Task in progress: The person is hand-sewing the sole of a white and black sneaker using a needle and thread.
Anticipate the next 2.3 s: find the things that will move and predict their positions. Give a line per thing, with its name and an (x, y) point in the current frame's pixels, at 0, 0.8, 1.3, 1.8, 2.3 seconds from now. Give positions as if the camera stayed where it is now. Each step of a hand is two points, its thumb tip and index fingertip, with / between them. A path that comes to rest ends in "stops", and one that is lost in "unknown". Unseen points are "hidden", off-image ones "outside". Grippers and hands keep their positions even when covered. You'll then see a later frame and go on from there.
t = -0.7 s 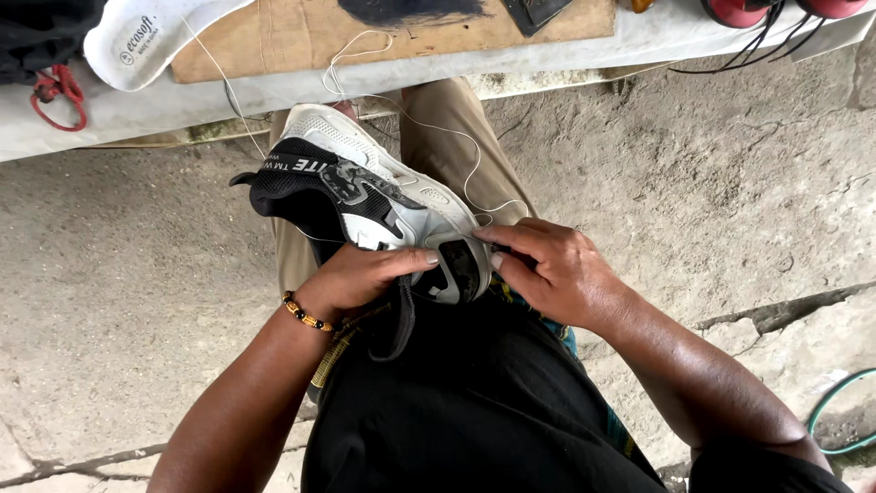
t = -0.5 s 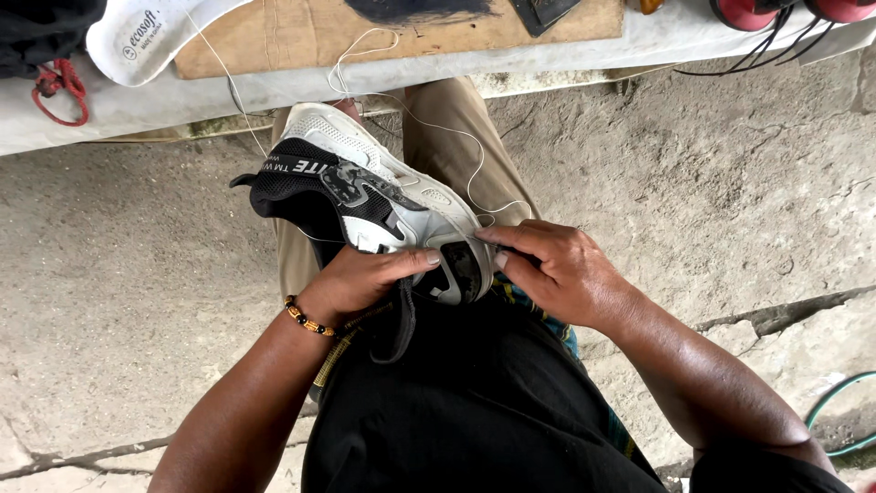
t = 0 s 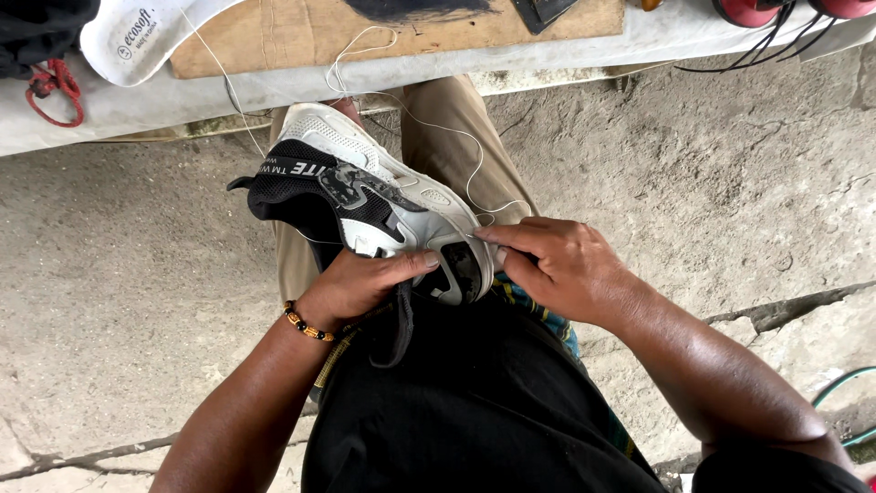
white and black sneaker: (372, 204) (365, 204) (361, 201) (408, 206) (408, 206)
sewing awl needle with dark handle: (512, 252) (481, 239) (475, 234) (521, 217) (521, 216)
white thread: (312, 240) (312, 240) (312, 240) (319, 224) (329, 229)
left hand: (444, 258)/(441, 221) (436, 254)/(441, 215) (450, 242)/(448, 215) (303, 220)/(291, 210) (326, 247)/(327, 229)
right hand: (501, 246)/(478, 230) (490, 245)/(480, 237) (476, 243)/(473, 232) (515, 224)/(499, 215) (510, 226)/(496, 212)

